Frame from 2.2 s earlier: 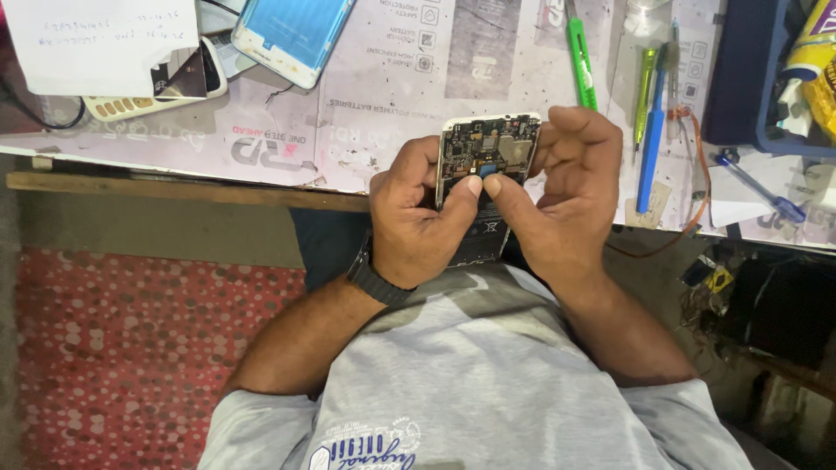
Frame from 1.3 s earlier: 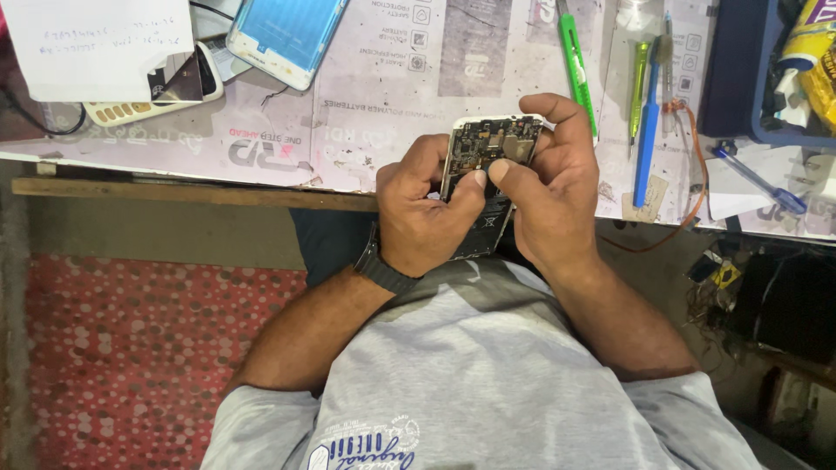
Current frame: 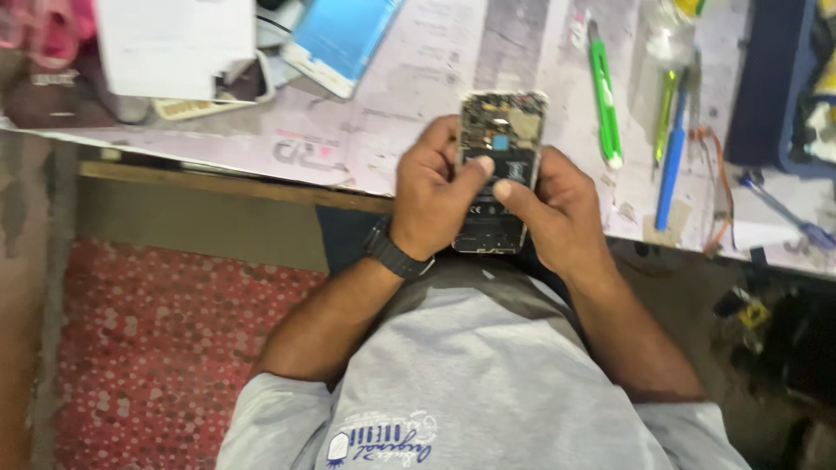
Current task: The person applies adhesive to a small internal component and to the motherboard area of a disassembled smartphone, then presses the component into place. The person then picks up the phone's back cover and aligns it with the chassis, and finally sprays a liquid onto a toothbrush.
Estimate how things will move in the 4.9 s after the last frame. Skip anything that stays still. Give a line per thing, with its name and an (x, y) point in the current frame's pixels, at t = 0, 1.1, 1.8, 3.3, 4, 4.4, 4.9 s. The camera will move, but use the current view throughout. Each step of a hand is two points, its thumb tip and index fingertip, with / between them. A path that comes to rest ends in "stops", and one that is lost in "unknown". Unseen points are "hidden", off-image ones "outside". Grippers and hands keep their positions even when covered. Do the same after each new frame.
smartphone body: (498, 170) (541, 132) (555, 117) (503, 122) (498, 131) (501, 127) (495, 137)
blue phone back cover: (344, 31) (494, 62) (571, 93) (529, 132) (517, 140) (517, 134) (509, 141)
left hand: (487, 160)/(486, 128) (439, 70)/(430, 70) (545, 138)/(507, 85) (474, 83)/(540, 54) (432, 75)/(526, 62) (417, 61)/(519, 55) (468, 81)/(516, 74)
right hand: (503, 187)/(502, 165) (587, 128)/(515, 105) (587, 115)/(538, 94) (485, 213)/(562, 134) (490, 202)/(554, 145) (500, 205)/(545, 150) (535, 184)/(529, 195)

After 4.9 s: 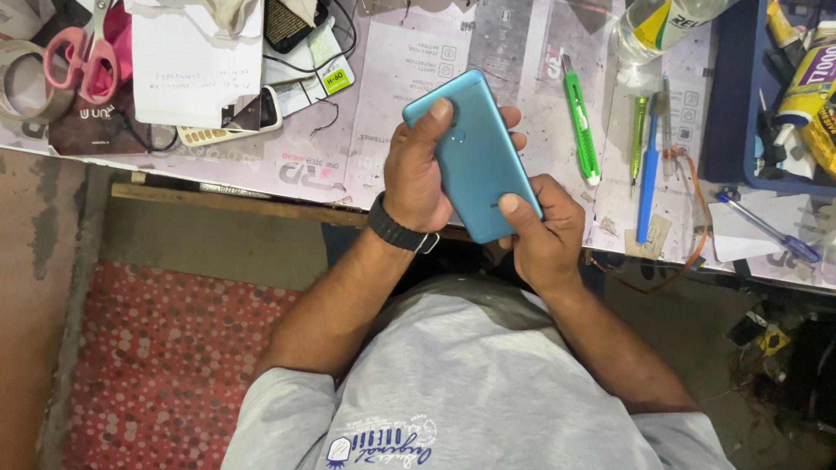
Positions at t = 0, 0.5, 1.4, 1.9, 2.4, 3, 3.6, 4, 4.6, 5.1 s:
smartphone body: (472, 155) (475, 158) (489, 155) (496, 166) (496, 167) (500, 158) (504, 185) (494, 184) (479, 173) (479, 164)
blue phone back cover: (472, 155) (475, 158) (487, 156) (496, 170) (496, 169) (500, 162) (504, 185) (494, 184) (479, 175) (479, 166)
left hand: (441, 107)/(487, 100) (455, 110)/(495, 101) (455, 121)/(463, 103) (452, 166)/(447, 144) (455, 167)/(449, 148) (452, 146)/(449, 135) (455, 144)/(463, 145) (448, 142)/(454, 119) (446, 174)/(445, 148) (459, 173)/(459, 152)
right hand: (511, 198)/(508, 209) (519, 195)/(518, 209) (520, 197)/(524, 196) (529, 183)/(543, 169) (524, 184)/(542, 169) (545, 166)/(552, 160) (581, 165)/(572, 170) (546, 178)/(553, 146) (518, 188)/(526, 172) (491, 174)/(503, 159)

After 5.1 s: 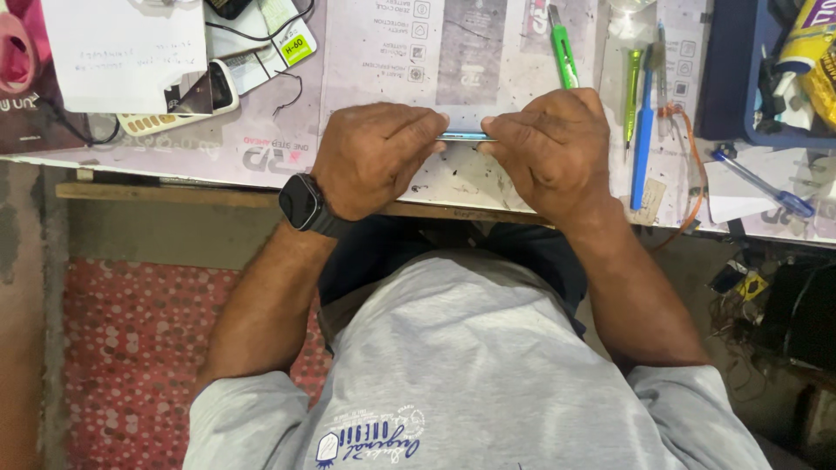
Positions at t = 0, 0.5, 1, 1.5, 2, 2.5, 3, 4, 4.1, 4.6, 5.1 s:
smartphone body: (464, 134) (475, 134) (481, 125) (459, 112) (451, 113) (460, 124) (459, 124) (454, 127) (452, 124) (451, 119) (496, 124)
blue phone back cover: (464, 137) (475, 137) (480, 128) (459, 112) (450, 118) (460, 125) (458, 127) (454, 128) (452, 126) (451, 120) (496, 126)
left hand: (442, 145)/(441, 122) (437, 139)/(436, 119) (413, 127)/(410, 113) (401, 92)/(409, 64) (396, 105)/(397, 81) (414, 122)/(410, 96) (433, 128)/(440, 107) (427, 132)/(437, 111) (425, 129)/(434, 107) (453, 124)/(454, 100) (471, 135)/(475, 106)
right hand: (477, 144)/(489, 127) (492, 145)/(506, 124) (525, 141)/(537, 121) (541, 146)/(549, 132) (515, 164)/(531, 152) (515, 157)/(537, 139) (496, 142)/(508, 125) (484, 138)/(499, 126) (480, 136)/(496, 123) (447, 129)/(471, 108) (523, 138)/(525, 117)

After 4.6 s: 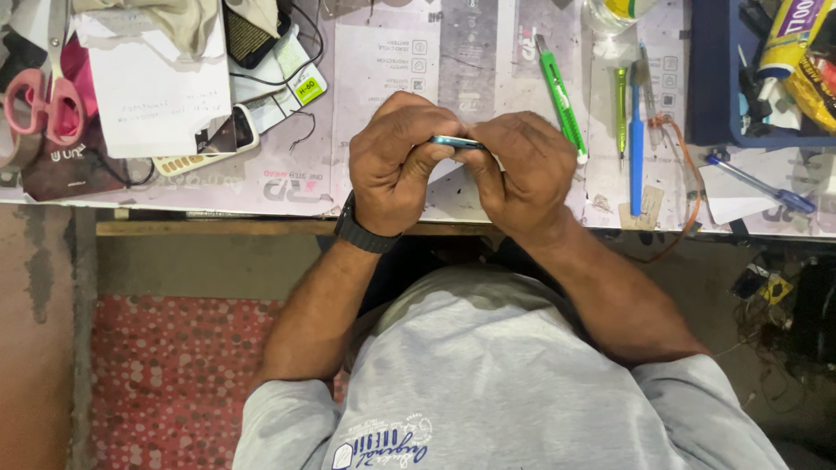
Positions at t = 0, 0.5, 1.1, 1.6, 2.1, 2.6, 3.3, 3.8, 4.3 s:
smartphone body: (456, 141) (498, 143) (521, 158) (462, 111) (460, 111) (458, 111) (455, 119) (451, 126) (449, 127)
blue phone back cover: (456, 142) (498, 145) (521, 159) (462, 111) (460, 111) (458, 111) (455, 119) (451, 126) (449, 127)
left hand: (458, 146)/(457, 124) (475, 154)/(477, 128) (502, 169)/(499, 145) (425, 103)/(418, 90) (418, 85)/(417, 57) (419, 89)/(420, 54) (438, 101)/(423, 62) (443, 86)/(425, 73) (439, 102)/(419, 72)
right hand: (452, 150)/(473, 130) (524, 154)/(524, 135) (537, 170)/(531, 146) (497, 140)/(505, 124) (516, 152)/(496, 131) (493, 166)/(479, 137) (486, 179)/(474, 149) stops

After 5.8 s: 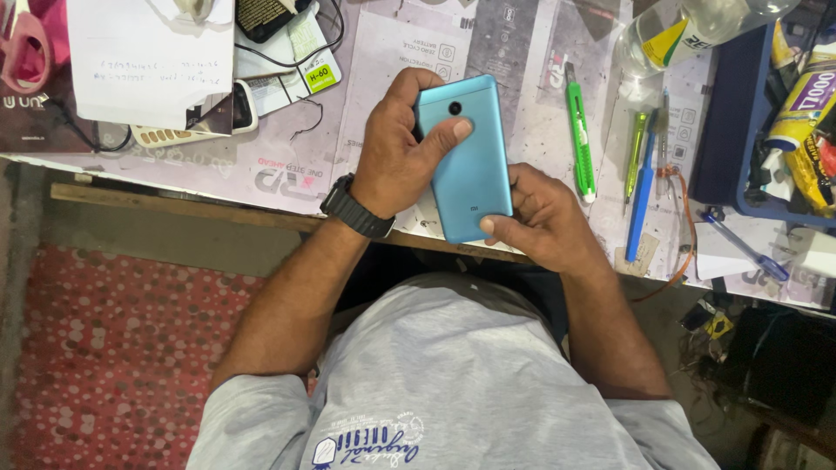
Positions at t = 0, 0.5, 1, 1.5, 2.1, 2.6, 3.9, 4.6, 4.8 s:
smartphone body: (466, 158) (466, 163) (473, 172) (465, 170) (467, 172) stops
blue phone back cover: (466, 158) (466, 163) (473, 172) (465, 170) (467, 172) stops
left hand: (471, 125)/(447, 99) (473, 137)/(446, 103) (466, 157)/(459, 105) (479, 145)/(448, 116) (481, 145)/(449, 118) (468, 166)/(466, 117) (456, 127)/(447, 122) (439, 127)/(452, 116) (439, 124)/(454, 116)
right hand: (486, 221)/(479, 185) (482, 219)/(477, 186) (487, 226)/(483, 196) (484, 225)/(479, 193) (486, 226)/(481, 196) (494, 228)/(489, 204) stops

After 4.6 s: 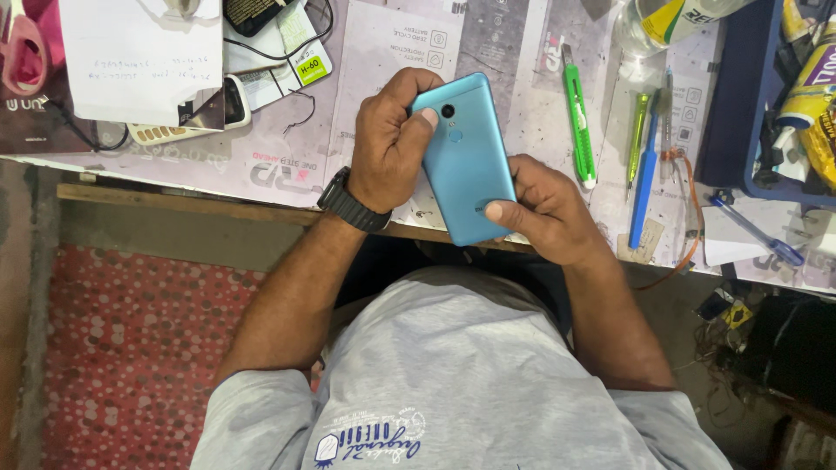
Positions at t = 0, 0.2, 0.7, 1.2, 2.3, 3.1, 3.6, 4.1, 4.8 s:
smartphone body: (465, 159) (465, 159) (462, 160) (458, 162) (462, 162) (457, 174) (432, 157) (454, 103) (457, 110)
blue phone back cover: (465, 159) (465, 159) (462, 160) (458, 162) (462, 162) (457, 174) (432, 157) (454, 103) (457, 110)
left hand: (428, 112)/(442, 101) (428, 109)/(444, 100) (451, 106)/(444, 108) (455, 109)/(441, 112) (442, 114)/(447, 106) (457, 126)/(452, 119) (407, 88)/(409, 91) (455, 126)/(452, 98) (421, 85)/(444, 87)
right hand: (493, 207)/(482, 187) (494, 207)/(483, 186) (491, 209)/(481, 190) (487, 211)/(480, 196) (489, 210)/(481, 193) (478, 215)/(483, 206) (438, 174)/(455, 164) (499, 156)/(490, 149) (510, 160)/(488, 158)

